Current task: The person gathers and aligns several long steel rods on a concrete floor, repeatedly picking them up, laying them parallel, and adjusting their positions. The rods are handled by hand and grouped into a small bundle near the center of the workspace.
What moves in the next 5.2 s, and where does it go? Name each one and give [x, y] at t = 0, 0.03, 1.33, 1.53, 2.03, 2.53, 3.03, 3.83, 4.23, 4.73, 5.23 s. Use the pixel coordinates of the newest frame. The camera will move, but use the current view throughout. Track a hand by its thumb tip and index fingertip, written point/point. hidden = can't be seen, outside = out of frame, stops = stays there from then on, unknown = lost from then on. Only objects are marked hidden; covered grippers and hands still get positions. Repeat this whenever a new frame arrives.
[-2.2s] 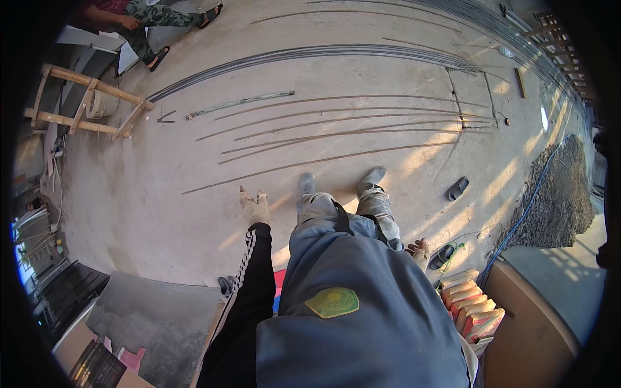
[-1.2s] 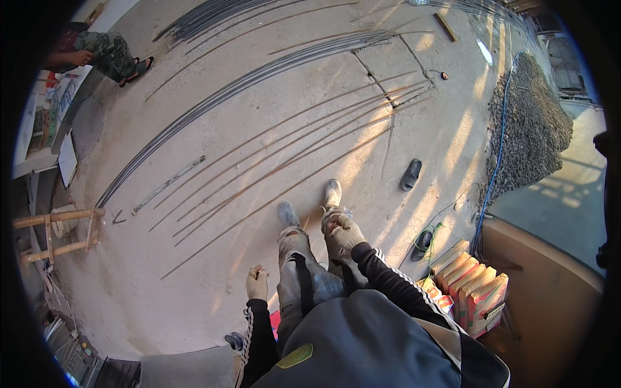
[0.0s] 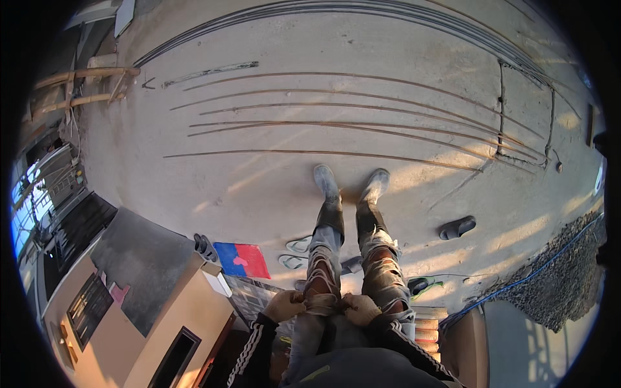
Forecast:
rusty steel rod: [344, 123] [344, 123] [344, 123] [344, 123] [344, 123] [375, 126] [373, 122] [361, 132] [341, 141] [339, 138] [324, 140]
left hand: [298, 304]/[298, 303] [300, 307]/[300, 306] [329, 303]/[331, 299] [327, 303]/[330, 299] [334, 268]/[340, 259] [325, 130]/[325, 123] [320, 132]/[320, 127] [307, 137]/[307, 135] [282, 143]/[280, 141] [317, 148]/[317, 143] [291, 147]/[292, 143]
right hand: [343, 310]/[338, 302] [346, 309]/[341, 301] [376, 305]/[374, 297] [375, 316]/[377, 305] [416, 251]/[418, 246] [423, 137]/[423, 130] [422, 146]/[421, 137] [404, 154]/[404, 146] [419, 157]/[418, 151] [433, 164]/[432, 159] [408, 157]/[405, 150]

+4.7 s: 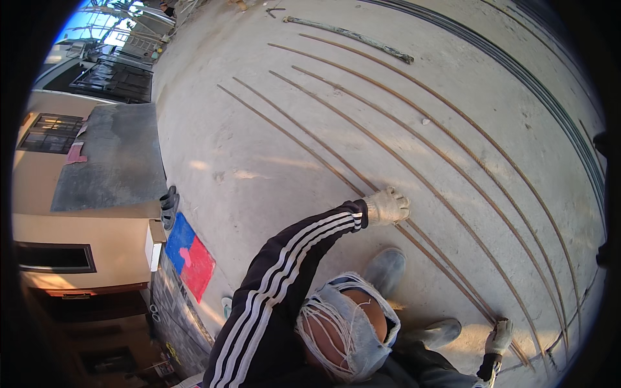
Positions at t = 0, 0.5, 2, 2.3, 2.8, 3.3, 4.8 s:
rusty steel rod: [417, 230] [403, 219] [432, 259] [430, 257] [392, 217] stops
rusty steel rod: [437, 194] [437, 194] [437, 194] [437, 194] [444, 209] [425, 208] [400, 210]
left hand: [397, 220]/[402, 214] [366, 191]/[371, 187] [352, 195]/[357, 188] [368, 200]/[372, 190] [430, 201]/[434, 193] [386, 178]/[391, 172] [349, 170]/[351, 167]
right hand: [495, 333]/[499, 327] [483, 311]/[487, 301] [461, 302]/[468, 294] [468, 305]/[477, 297] [514, 315]/[521, 303] [495, 304]/[501, 291] [482, 294]/[486, 282]

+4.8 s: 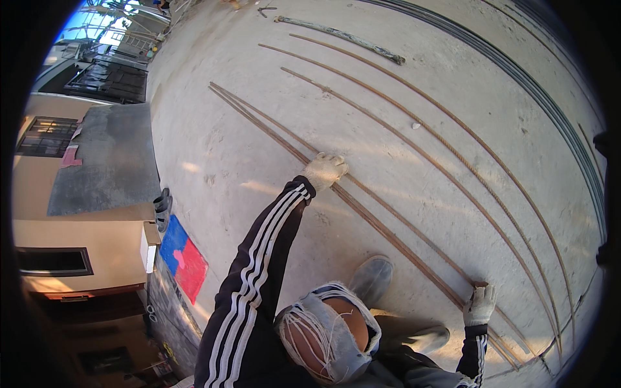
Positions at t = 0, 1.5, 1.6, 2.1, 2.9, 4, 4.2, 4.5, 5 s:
rusty steel rod: [393, 211] [383, 224] stops
rusty steel rod: [449, 176] [490, 228] [479, 221] [435, 210] [400, 200] [431, 248] [434, 250] [431, 257] [393, 220]
rusty steel rod: [452, 150] [452, 150] [452, 150] [452, 150] [452, 150] [452, 150] [452, 150] [452, 150] [524, 243]
left hand: [337, 175]/[340, 172] [359, 172]/[367, 164] [383, 180]/[390, 171] [421, 205]/[426, 195] [345, 162]/[347, 149] [342, 184]/[350, 177] [340, 181]/[343, 177] [338, 185]/[342, 180] [347, 175]/[349, 163]
right hand: [473, 300]/[477, 289] [523, 280]/[526, 274] [522, 285]/[525, 278] [492, 302]/[496, 290] [459, 268]/[462, 257] [425, 262]/[431, 248] [426, 266]/[433, 252] [455, 265]/[464, 254] [528, 269]/[534, 263]

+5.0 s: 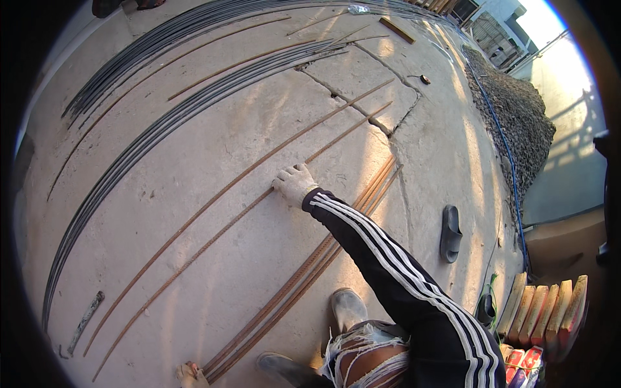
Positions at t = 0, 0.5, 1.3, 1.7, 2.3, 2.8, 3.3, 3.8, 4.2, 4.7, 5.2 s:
rusty steel rod: [250, 208] [248, 292] [233, 311] [231, 311] [234, 300] [211, 295] [195, 310] [153, 360] stops
left hand: [197, 368]/[187, 363] [215, 326]/[204, 318] [202, 362]/[197, 362] [201, 362]/[191, 356] [192, 351]/[195, 348] [166, 343]/[171, 342] [180, 365]/[180, 362] [175, 361]/[172, 358] [148, 373]/[148, 369] outside unknown
right hand: [282, 193]/[278, 185] [333, 245]/[332, 240] [272, 280]/[273, 276] [263, 289]/[260, 286] [252, 291]/[249, 289] [236, 298]/[228, 296] [250, 296]/[242, 297] [260, 305]/[245, 298] [313, 295]/[309, 288] outside outside

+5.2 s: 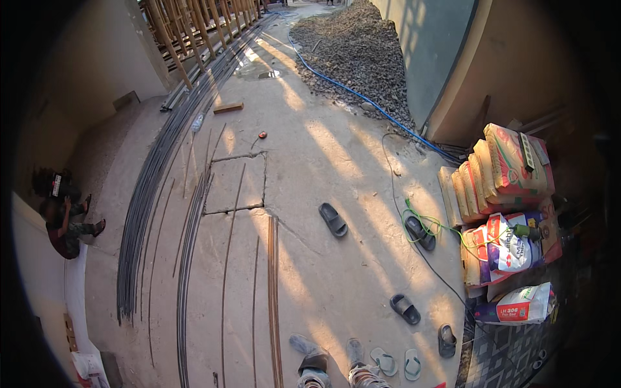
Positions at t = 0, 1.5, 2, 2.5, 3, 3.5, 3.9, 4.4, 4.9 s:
rusty steel rod: [253, 335] [253, 335] [253, 335] [253, 335] [253, 335] [253, 335] [253, 335] [277, 359] [273, 359]
paint-flecked metal rebar bending bar: [215, 382] [215, 382] [215, 382] [215, 382] [215, 382] [215, 382] [215, 382] outside outside

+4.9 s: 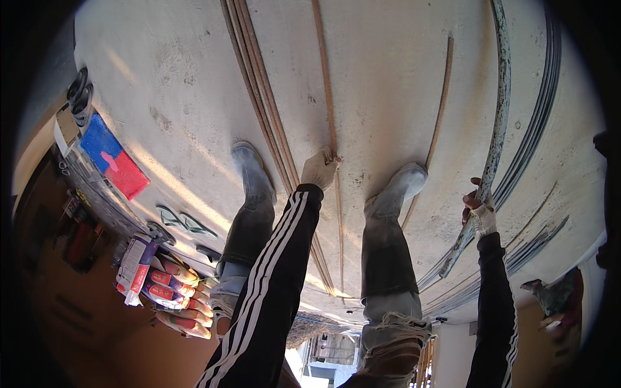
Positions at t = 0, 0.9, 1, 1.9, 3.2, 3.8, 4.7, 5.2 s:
rusty steel rod: [338, 184] [337, 190] [337, 194] [331, 199] [302, 261] stops
paint-flecked metal rebar bending bar: [501, 121] [409, 239] [389, 242] [363, 232] [295, 360] [290, 351] [370, 370] outside
left hand: [337, 159]/[330, 160] [337, 166]/[331, 165] [337, 165]/[333, 164] [333, 164]/[328, 162] [315, 338]/[322, 326] [331, 363]/[329, 359] [242, 360]/[240, 349] [198, 324]/[196, 315]
right hand: [466, 198]/[471, 185] outside/[431, 380] outside/[424, 386] outside [334, 335]/[332, 327] [324, 313]/[338, 302] [391, 352]/[410, 337] [389, 384]/[392, 379]

